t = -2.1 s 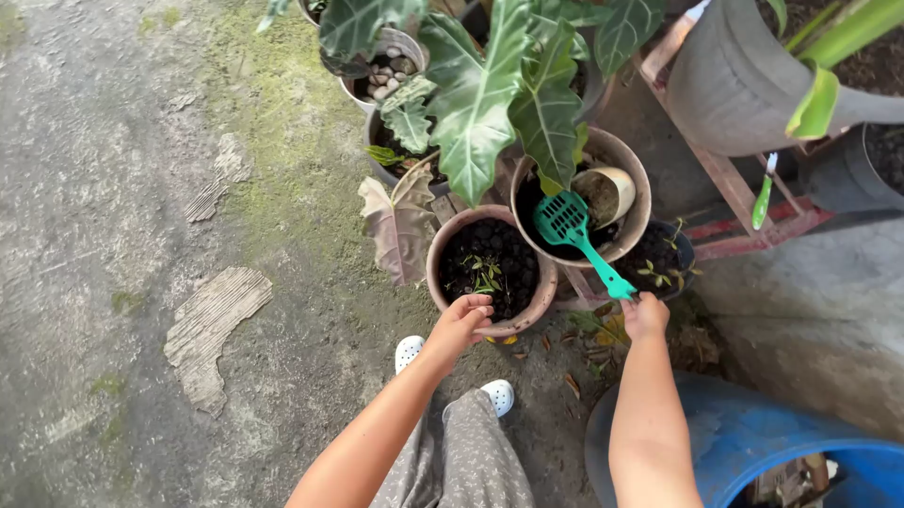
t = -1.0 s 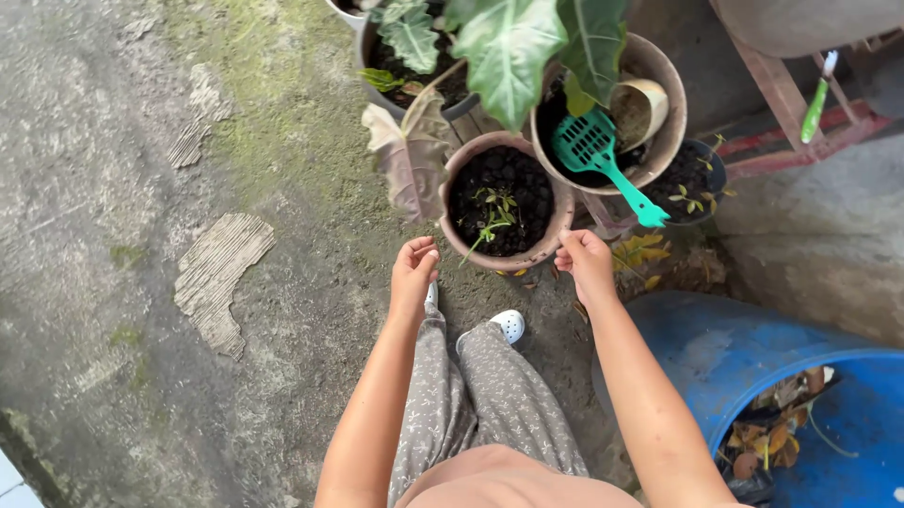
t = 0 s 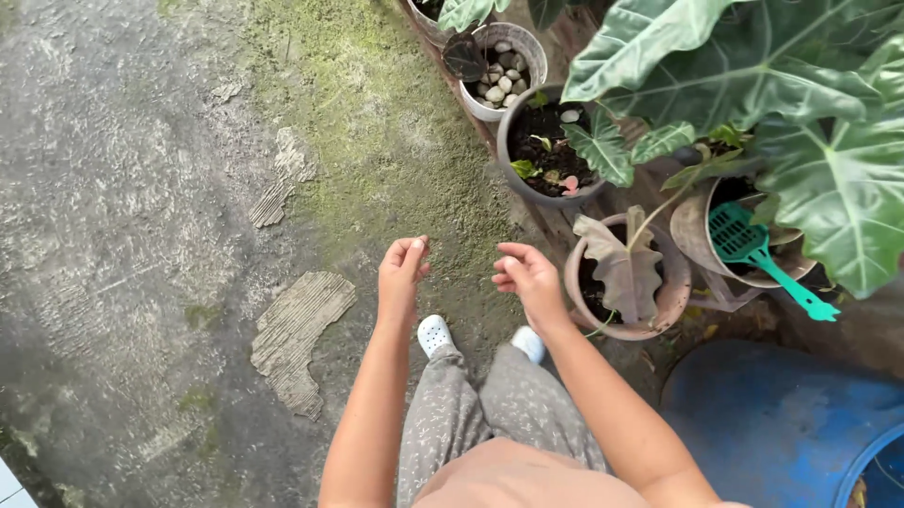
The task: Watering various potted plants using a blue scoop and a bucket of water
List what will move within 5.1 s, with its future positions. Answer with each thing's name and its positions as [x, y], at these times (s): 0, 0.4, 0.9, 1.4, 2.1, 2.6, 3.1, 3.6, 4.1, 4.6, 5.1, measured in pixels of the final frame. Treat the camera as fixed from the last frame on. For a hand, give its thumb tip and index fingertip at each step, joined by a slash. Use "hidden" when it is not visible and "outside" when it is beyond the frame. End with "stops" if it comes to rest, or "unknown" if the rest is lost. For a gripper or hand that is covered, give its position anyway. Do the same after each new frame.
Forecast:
left hand: [422, 244]/[425, 243] [405, 160]/[406, 164] outside outside outside outside outside outside outside [626, 31]/[669, 11] [691, 54]/[735, 94]
right hand: [507, 261]/[502, 246] [516, 173]/[509, 164] [522, 21]/[518, 16] outside outside outside outside outside outside [642, 83]/[636, 56] [676, 205]/[683, 194]

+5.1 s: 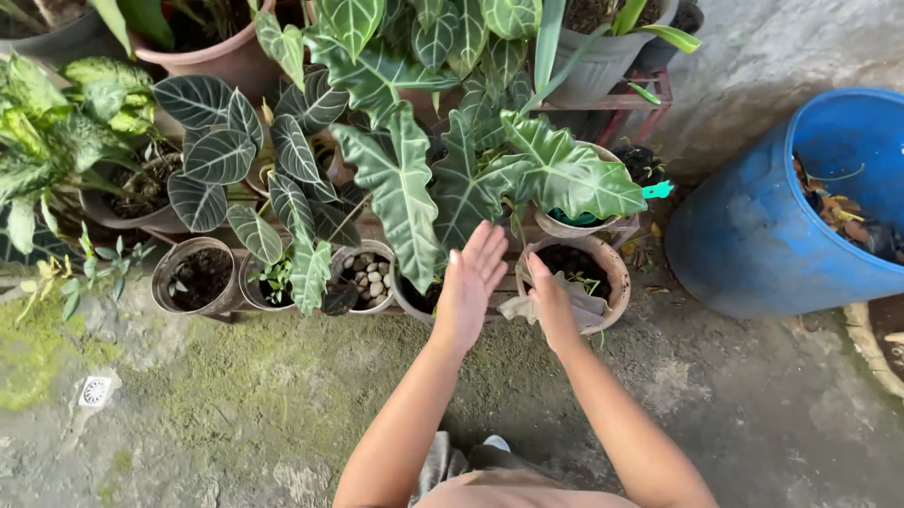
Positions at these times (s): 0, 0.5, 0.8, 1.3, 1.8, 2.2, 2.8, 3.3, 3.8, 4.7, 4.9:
left hand: [448, 250]/[486, 224] [486, 286]/[490, 258] [459, 228]/[499, 221] [594, 262]/[608, 246] [807, 316]/[806, 298] outside outside outside outside unknown
right hand: [533, 268]/[529, 252] [584, 242]/[545, 217] [501, 273]/[485, 279] [641, 296]/[625, 283] [860, 356]/[832, 337] outside outside outside outside unknown

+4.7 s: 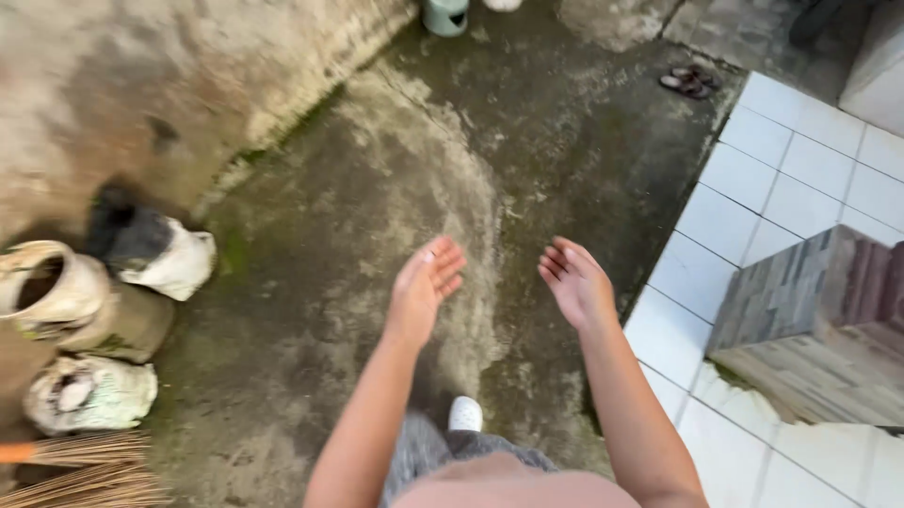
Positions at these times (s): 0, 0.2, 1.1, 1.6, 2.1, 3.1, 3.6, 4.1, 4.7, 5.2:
left hand: [431, 255]/[447, 240] [443, 156]/[456, 149] outside outside outside outside outside outside outside outside
right hand: [569, 252]/[560, 242] [562, 174]/[553, 166] outside outside outside outside outside outside outside outside

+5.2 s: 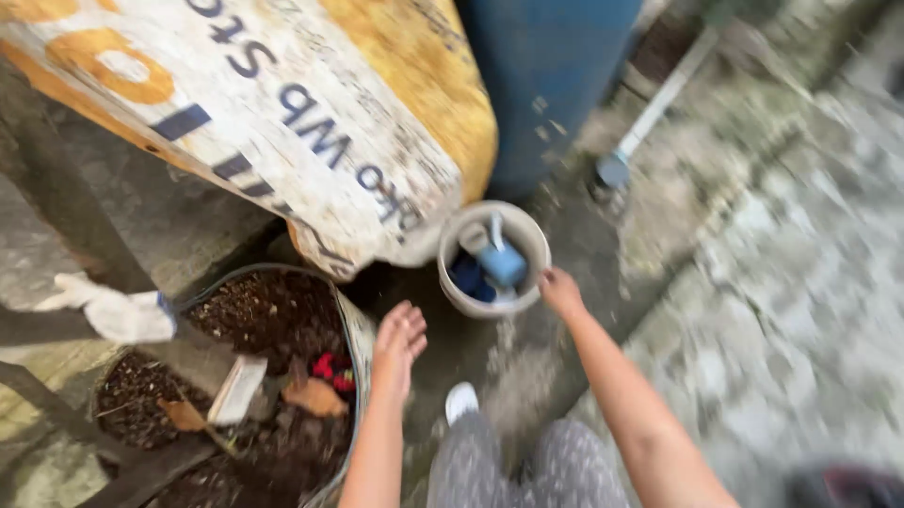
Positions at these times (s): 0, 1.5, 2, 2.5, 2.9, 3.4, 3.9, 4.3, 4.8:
blue plastic water scoop: [501, 261] hidden outside outside outside outside outside outside outside
left hand: [407, 324]/[408, 308] outside/[332, 492] outside outside outside outside outside outside outside

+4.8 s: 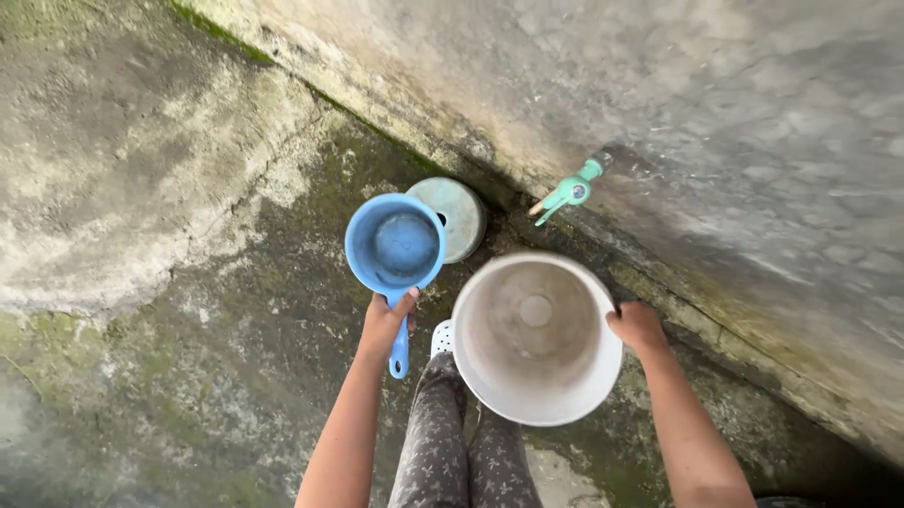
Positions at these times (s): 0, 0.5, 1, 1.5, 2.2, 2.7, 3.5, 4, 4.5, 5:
blue plastic water scoop: [395, 251] [348, 220] [340, 199] [401, 219] [403, 182] [443, 173] [517, 248] [536, 237] [526, 231] [527, 224]
white plastic bucket with red label: [537, 336] [480, 283] [443, 236] [480, 197] [466, 209] [505, 239] [520, 227] stops
mint green tap lever: [564, 202] [564, 202] [564, 202] [564, 202] [564, 202] [564, 202] [571, 211] [598, 216] [592, 224] [592, 224]
left hand: [417, 287]/[406, 299] [369, 272]/[366, 281] [356, 252]/[353, 260] [399, 267]/[388, 272] [424, 233]/[419, 245] [456, 228]/[444, 236] [515, 296]/[467, 256] [514, 277]/[485, 241] [507, 269]/[480, 228] [505, 267]/[477, 227]
right hand: [610, 313]/[616, 329] [557, 320]/[560, 341] [515, 281]/[512, 303] [527, 259]/[528, 282] [513, 253]/[517, 271] [568, 257]/[570, 278] [567, 212]/[603, 187] [607, 226]/[605, 184] [548, 220]/[545, 221] [554, 231]/[553, 244]

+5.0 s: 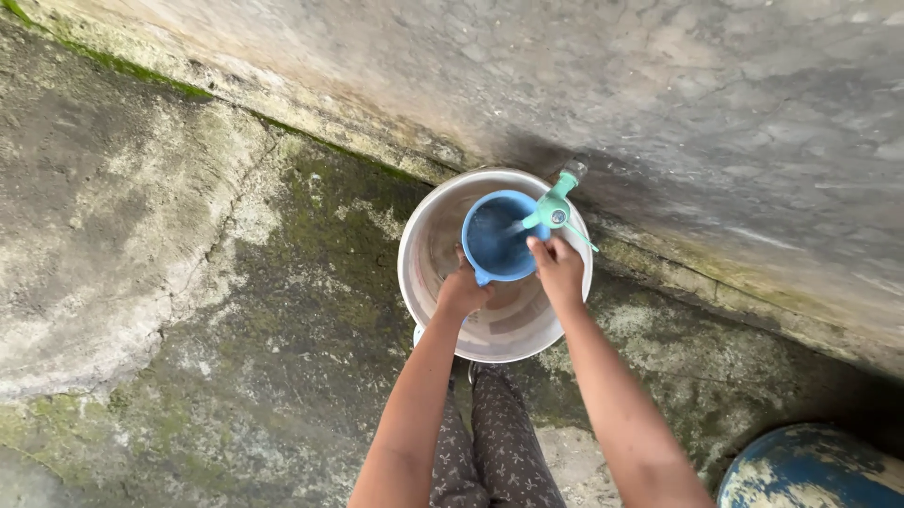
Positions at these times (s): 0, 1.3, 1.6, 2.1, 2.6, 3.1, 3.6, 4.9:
blue plastic water scoop: [504, 238] [506, 242] [509, 242] [506, 242] [495, 253] [486, 287] [426, 331] outside
mint green tap lever: [571, 229] [569, 229] [569, 231] [541, 238] [541, 233] [541, 233] [541, 233] hidden
left hand: [490, 288]/[454, 250] [492, 290]/[459, 253] [493, 290]/[461, 252] [494, 291]/[460, 254] [502, 309]/[457, 278] [416, 301]/[409, 286] [350, 289]/[400, 265] outside
right hand: [533, 241]/[533, 254] [582, 262]/[593, 234] [582, 266]/[592, 236] [529, 288]/[538, 252] [508, 281]/[494, 294] [498, 308]/[498, 324] [449, 395]/[466, 435] outside

